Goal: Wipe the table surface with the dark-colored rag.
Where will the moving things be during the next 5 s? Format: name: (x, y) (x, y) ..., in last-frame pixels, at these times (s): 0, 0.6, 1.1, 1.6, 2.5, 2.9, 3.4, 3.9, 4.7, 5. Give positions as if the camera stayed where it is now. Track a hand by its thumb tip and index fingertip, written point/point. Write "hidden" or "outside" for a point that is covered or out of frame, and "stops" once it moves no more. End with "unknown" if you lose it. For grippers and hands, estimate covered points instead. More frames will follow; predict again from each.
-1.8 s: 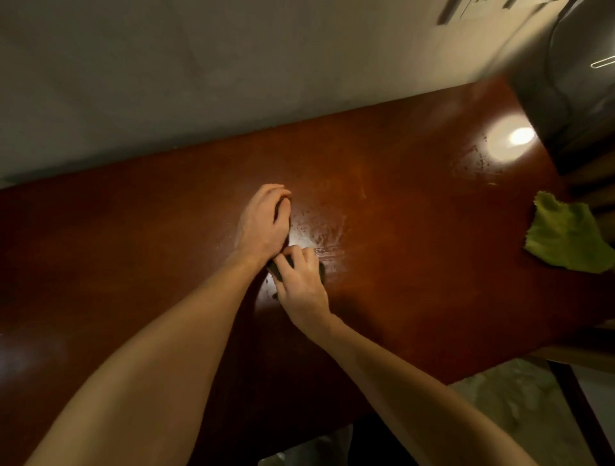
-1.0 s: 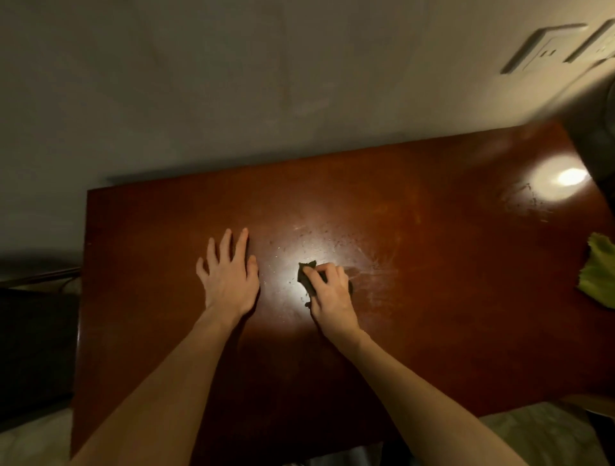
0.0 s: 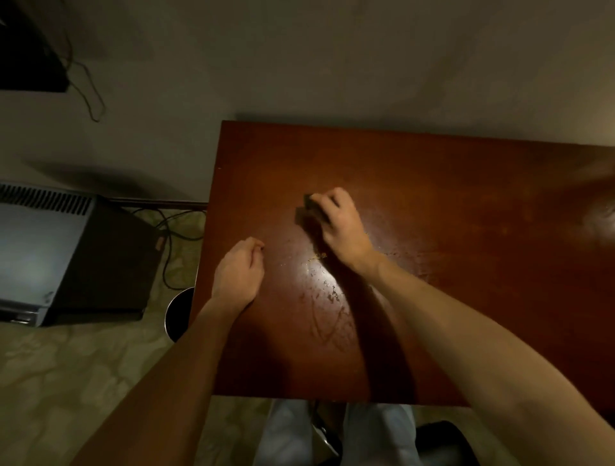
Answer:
dark olive rag: (317, 208) (316, 250) (301, 260) (303, 266) (345, 227) (325, 274) (306, 269) (272, 275) (282, 275) (263, 278)
left hand: (255, 249)/(263, 245) (262, 257)/(262, 240) (262, 257)/(265, 244) (264, 251)/(265, 251) (265, 249)/(262, 249) (265, 249)/(263, 249) (265, 249)/(263, 249) (259, 243)/(261, 249) (250, 253)/(257, 258) (249, 251)/(256, 259)
right hand: (316, 221)/(310, 201) (313, 250)/(312, 241) (289, 280)/(299, 240) (305, 275)/(304, 256) (336, 230)/(344, 229) (323, 265)/(332, 266) (313, 276)/(318, 265) (270, 281)/(273, 267) (280, 279)/(285, 273) (267, 285)/(271, 275)

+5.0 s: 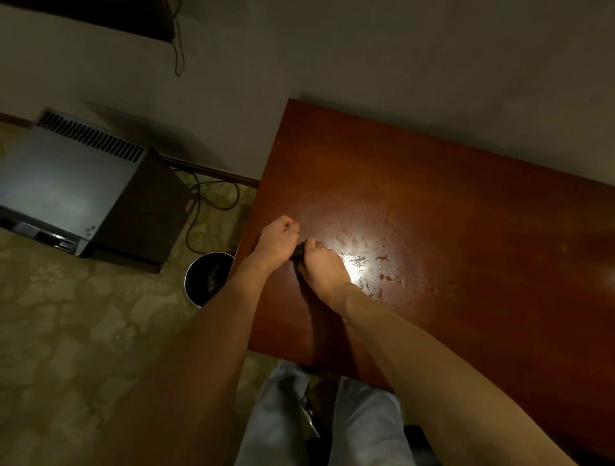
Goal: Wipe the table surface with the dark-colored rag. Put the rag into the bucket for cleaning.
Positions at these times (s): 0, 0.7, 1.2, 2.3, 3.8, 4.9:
dark olive rag: (302, 252) (214, 233) (306, 245) (169, 268) (202, 284) (162, 251)
left hand: (295, 224)/(300, 233) (195, 242)/(206, 245) (226, 251)/(233, 252) (170, 265)/(183, 268) (217, 291)/(209, 280) (182, 263)/(182, 267)
right hand: (304, 259)/(309, 251) (216, 239)/(225, 231) (313, 253)/(319, 249) (182, 273)/(186, 264) (220, 277)/(218, 277) (170, 216)/(180, 223)

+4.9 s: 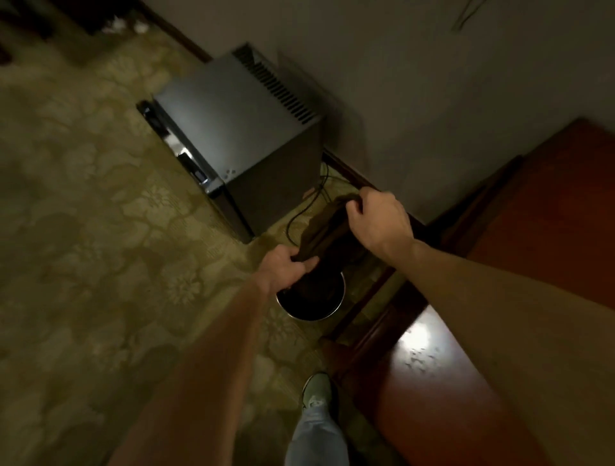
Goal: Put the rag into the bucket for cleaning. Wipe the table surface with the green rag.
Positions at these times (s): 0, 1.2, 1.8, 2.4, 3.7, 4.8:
dark olive rag: (330, 240) outside outside outside outside outside
left hand: (318, 259)/(313, 263) outside outside outside outside outside
right hand: (350, 200)/(356, 214) outside outside outside outside outside

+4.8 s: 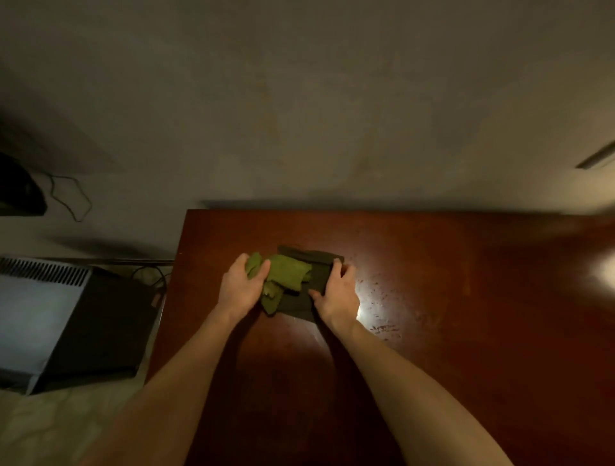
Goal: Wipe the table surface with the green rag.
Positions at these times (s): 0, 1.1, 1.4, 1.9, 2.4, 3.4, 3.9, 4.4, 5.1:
dark olive rag: (312, 283) (367, 256) stops
green rag: (279, 277) (244, 278) (176, 305) (158, 344) (211, 340) (253, 274) (245, 269) stops
left hand: (268, 262)/(263, 269) (258, 282)/(253, 261) (224, 281)/(215, 274) (207, 311)/(207, 294) (190, 328)/(189, 313) (208, 278)/(202, 265) (212, 279)/(200, 264) (211, 279)/(199, 263) (210, 276)/(198, 260)
right hand: (312, 293)/(337, 264) (278, 259)/(281, 248) (211, 309)/(226, 296) (217, 298)/(227, 315) (294, 315)/(297, 297) (244, 260)/(274, 242) (239, 277)/(254, 245) (240, 273)/(252, 242) (240, 269)/(263, 233)

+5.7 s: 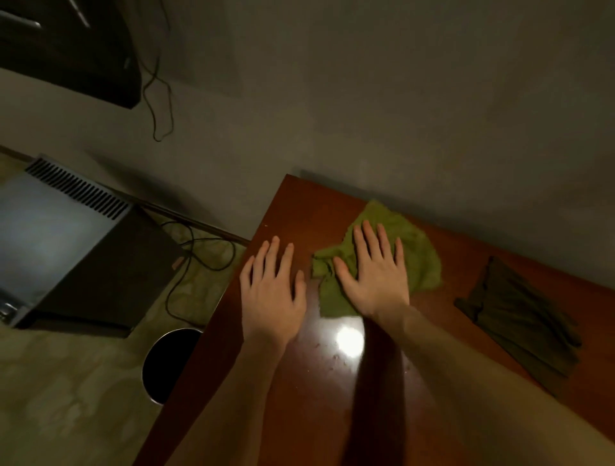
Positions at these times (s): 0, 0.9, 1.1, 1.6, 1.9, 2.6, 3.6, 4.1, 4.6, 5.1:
green rag: (377, 261) (314, 216) (321, 252) (348, 240) (329, 238) (313, 230) (254, 369) outside outside (359, 414)
left hand: (297, 269)/(285, 242) (292, 266)/(266, 243) (290, 269)/(267, 243) (296, 268)/(278, 243) (293, 268)/(273, 247) (295, 270)/(270, 243) (162, 379)/(180, 389) (143, 388)/(168, 423) (168, 378)/(176, 392) (168, 394)/(163, 389)
right hand: (338, 258)/(358, 228) (273, 226)/(286, 199) (283, 276)/(285, 239) (305, 234)/(329, 211) (292, 254)/(298, 222) (275, 261)/(274, 224) (213, 404)/(202, 357) outside outside (316, 416)/(327, 363)

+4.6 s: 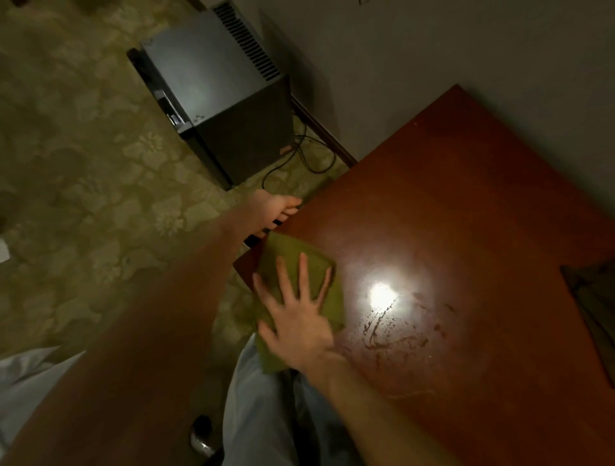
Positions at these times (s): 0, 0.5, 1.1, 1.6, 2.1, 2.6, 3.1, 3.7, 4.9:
green rag: (296, 298) (432, 294) (364, 329) (385, 364) (477, 248) (499, 167) (426, 284) (504, 430) outside
left hand: (300, 201)/(296, 217) (295, 213)/(287, 211) (358, 249)/(360, 213) (365, 254)/(362, 218) (423, 188)/(432, 162) (445, 162)/(453, 137) (450, 167)/(464, 149) (447, 310)/(473, 283) (452, 308)/(475, 280)
right hand: (259, 315)/(262, 273) (397, 278)/(423, 250) (336, 316)/(359, 290) (362, 336)/(401, 326) (460, 222)/(496, 216) (485, 146)/(508, 134) (420, 260)/(456, 259) (501, 391)/(541, 402) outside

